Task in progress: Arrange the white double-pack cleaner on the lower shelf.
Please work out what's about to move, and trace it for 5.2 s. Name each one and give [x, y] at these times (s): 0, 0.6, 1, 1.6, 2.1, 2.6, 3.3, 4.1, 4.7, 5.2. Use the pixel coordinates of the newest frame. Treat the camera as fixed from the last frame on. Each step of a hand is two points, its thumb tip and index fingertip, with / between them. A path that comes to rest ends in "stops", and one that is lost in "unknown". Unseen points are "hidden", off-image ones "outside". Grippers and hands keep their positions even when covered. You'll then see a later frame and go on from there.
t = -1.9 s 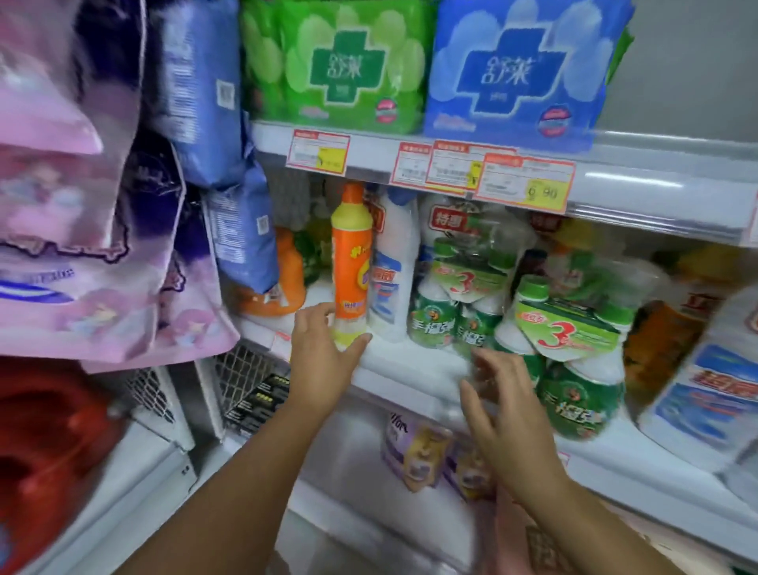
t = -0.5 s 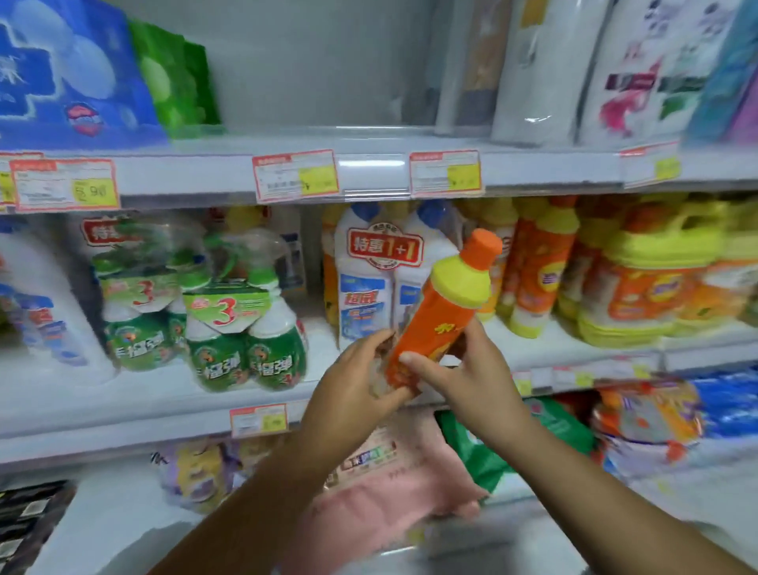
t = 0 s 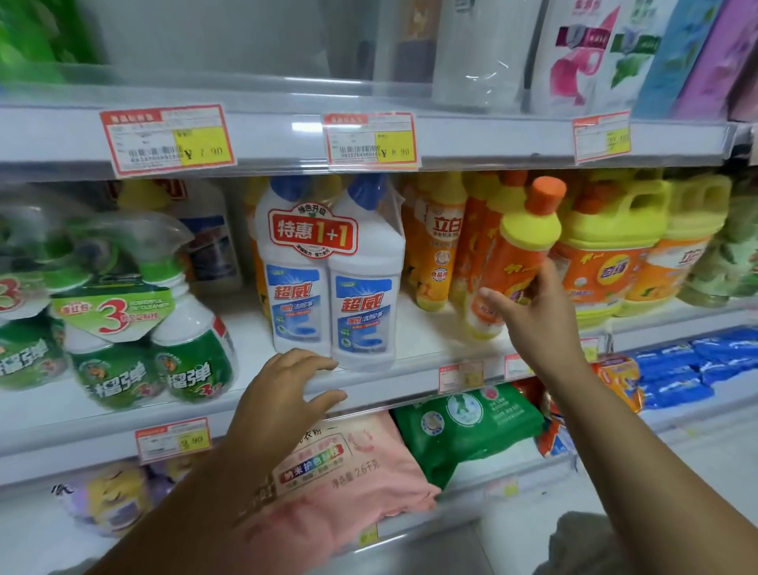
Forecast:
white double-pack cleaner: [330, 275] [330, 275] [330, 275] [330, 275] [269, 271] [264, 268] [264, 268] [264, 268] [267, 271] [239, 269]
yellow dish soap bottle: hidden hidden hidden hidden [334, 244] [336, 253] [447, 257] [457, 253] [446, 261] [446, 261]
left hand: [345, 390]/[336, 362] [348, 382]/[339, 349] [344, 385]/[337, 349] [334, 379]/[323, 341] [312, 370]/[289, 318] [306, 363]/[280, 312] [317, 365]/[280, 313] [317, 368]/[281, 313] [266, 366]/[254, 318] [239, 380]/[233, 329]
right hand: [480, 291]/[510, 255] [474, 303]/[509, 275] [484, 299]/[518, 275] [372, 337]/[382, 295] [313, 328]/[315, 291] [318, 298]/[338, 257] [419, 306]/[450, 274] [425, 308]/[458, 280] [295, 322]/[309, 272] [268, 316]/[283, 275]

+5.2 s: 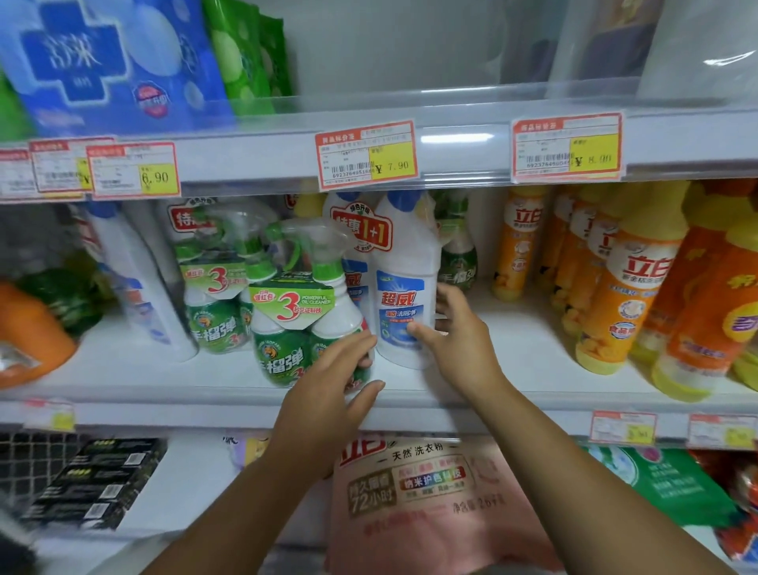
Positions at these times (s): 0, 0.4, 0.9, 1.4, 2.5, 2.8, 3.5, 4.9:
white double-pack cleaner: [385, 275] [387, 272] [387, 272] [387, 272] [328, 289] [324, 290] [322, 289] [362, 281]
green double-pack spray cleaner: [302, 308] [309, 312] [256, 313] [219, 313] stops
yellow dish soap bottle: [410, 252] [410, 252] [410, 252] [410, 252] [410, 252] [409, 258] [526, 258] [516, 255]
left hand: [379, 382]/[379, 332] [320, 340]/[283, 298] [260, 348]/[190, 288] [227, 340]/[146, 288] [376, 332]/[307, 264] [358, 335]/[304, 272] [360, 334]/[306, 277] [353, 331]/[335, 288]
right hand: [407, 323]/[424, 284] [354, 359]/[375, 301] [284, 368]/[297, 301] [381, 285]/[444, 257] [437, 304]/[435, 286] [401, 291]/[433, 252] [503, 295]/[529, 268] [370, 349]/[383, 312]

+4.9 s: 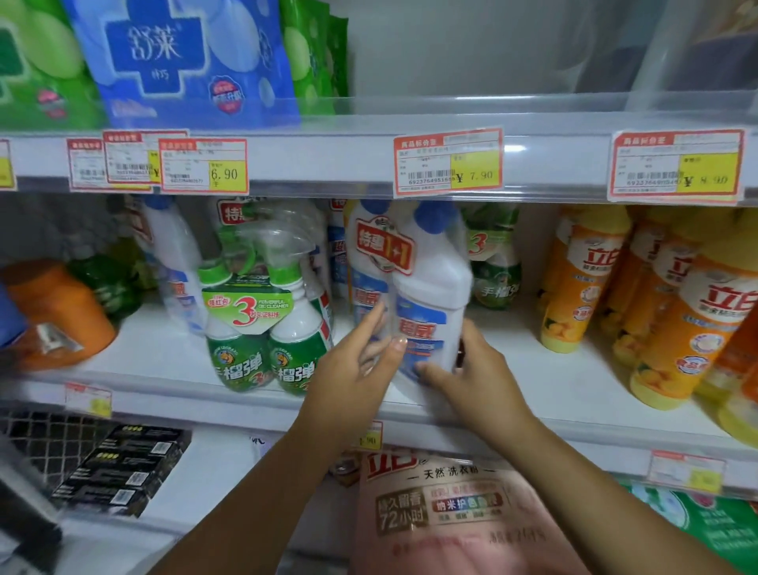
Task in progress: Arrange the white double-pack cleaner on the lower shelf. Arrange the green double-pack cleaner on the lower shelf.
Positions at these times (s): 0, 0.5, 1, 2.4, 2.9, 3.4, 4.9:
white double-pack cleaner: [409, 290] [472, 285] [458, 273] [458, 273] [458, 273] [458, 273] [370, 276]
yellow dish soap bottle: [362, 262] [362, 262] [362, 262] [603, 294] [600, 297] [602, 298] [607, 301]
left hand: [401, 343]/[383, 297] [398, 357]/[384, 319] [362, 376]/[362, 340] [439, 371]/[433, 335] [438, 374]/[432, 336] [436, 371]/[428, 333] [257, 327]/[193, 284]
right hand: [415, 363]/[430, 325] [482, 334]/[493, 303] [411, 300]/[426, 293] [564, 333]/[608, 312] [561, 336]/[604, 318] [572, 341]/[638, 315] [384, 316]/[397, 285]

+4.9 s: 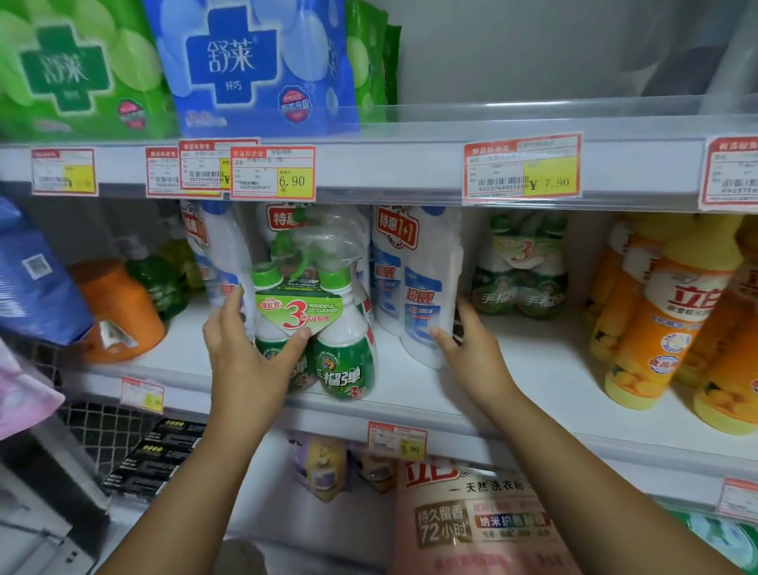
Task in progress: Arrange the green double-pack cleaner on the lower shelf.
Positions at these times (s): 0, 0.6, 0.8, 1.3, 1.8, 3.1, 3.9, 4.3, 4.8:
green double-pack spray cleaner: [313, 314] [412, 324] [474, 330] [533, 304] [528, 289] [526, 284] [511, 253] stops
green double-pack spray cleaner: [284, 251] [284, 251] [284, 251] [284, 251] [284, 251] [284, 251] [312, 287] [343, 296] [492, 333]
left hand: [307, 330]/[246, 287] [381, 361]/[360, 314] [445, 371]/[421, 313] [490, 366]/[473, 318] [460, 359]/[447, 314] [434, 356]/[420, 311] [298, 328]/[266, 290] [312, 327]/[283, 287] [449, 391]/[432, 341]
right hand: [429, 323]/[441, 292] [421, 380]/[457, 330] [484, 388]/[524, 335] [540, 353]/[579, 309] [543, 330]/[582, 295] [539, 324]/[583, 292] [328, 347]/[346, 293] [360, 355]/[385, 311] [512, 407]/[535, 334]

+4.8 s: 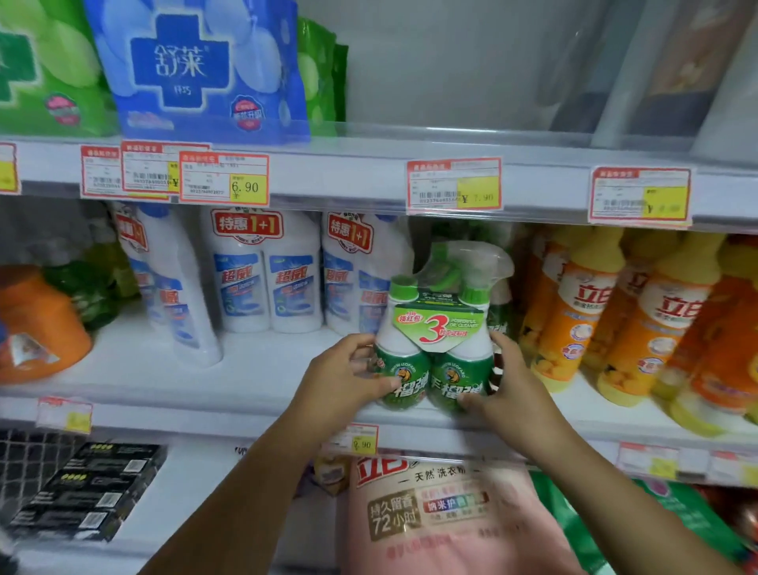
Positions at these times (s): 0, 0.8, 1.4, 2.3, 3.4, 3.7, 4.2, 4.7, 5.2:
white double-pack cleaner: [365, 270] [365, 270] [365, 270] [365, 270] [365, 270] [352, 271] [350, 268] [347, 264] [309, 261]
green double-pack spray cleaner: [436, 330] [474, 312] [476, 312] [483, 317] stops
left hand: [399, 386]/[382, 340] [439, 360]/[420, 323] [427, 359]/[410, 327] [262, 362]/[250, 333] [242, 315]/[166, 283] [248, 324]/[173, 288] [268, 331]/[227, 295] [277, 335]/[236, 294] [226, 328]/[213, 300]
right hand: [455, 396]/[473, 330] [479, 366]/[505, 316] [486, 357]/[524, 313] [348, 315]/[365, 275] [274, 337]/[289, 304] [365, 312]/[413, 277] [373, 294]/[401, 261] [362, 313]/[405, 272] [253, 337]/[278, 290]

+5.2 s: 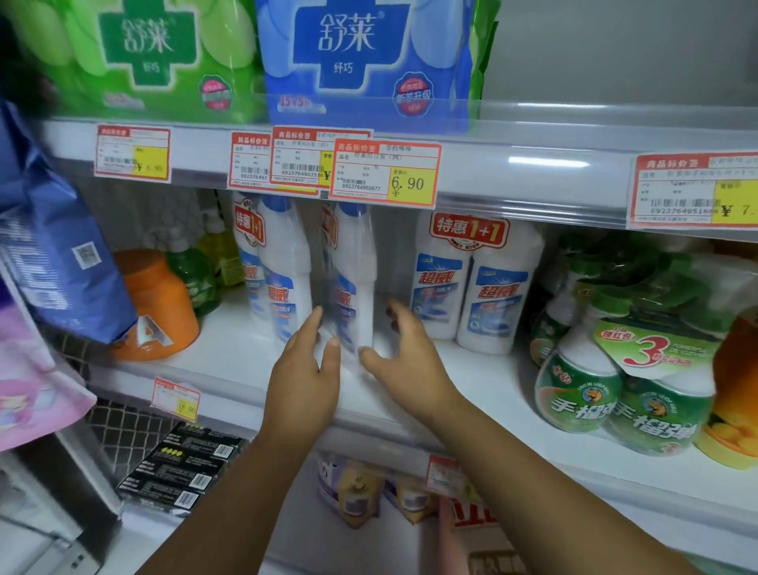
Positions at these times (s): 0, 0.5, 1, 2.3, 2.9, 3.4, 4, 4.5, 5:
white double-pack cleaner: [349, 282] [403, 300] [464, 304] [467, 299] [467, 299] hidden hidden hidden hidden
white double-pack cleaner: [272, 270] [272, 270] [272, 270] [272, 270] [349, 307] [468, 322] [465, 313] [461, 311] [457, 312]
left hand: [333, 336]/[320, 302] [370, 337]/[326, 296] [427, 339]/[409, 307] [215, 334]/[210, 308] [296, 340]/[261, 307] [429, 374]/[416, 333] [429, 357]/[411, 317] [429, 356]/[412, 319] [434, 379]/[404, 327]
right hand: [358, 347]/[384, 297] [422, 357]/[429, 327] [477, 371]/[521, 308] [276, 342]/[312, 302] [366, 369]/[369, 339] [481, 398]/[502, 354] [489, 374]/[510, 336] [489, 374]/[511, 334] [508, 394]/[516, 353]

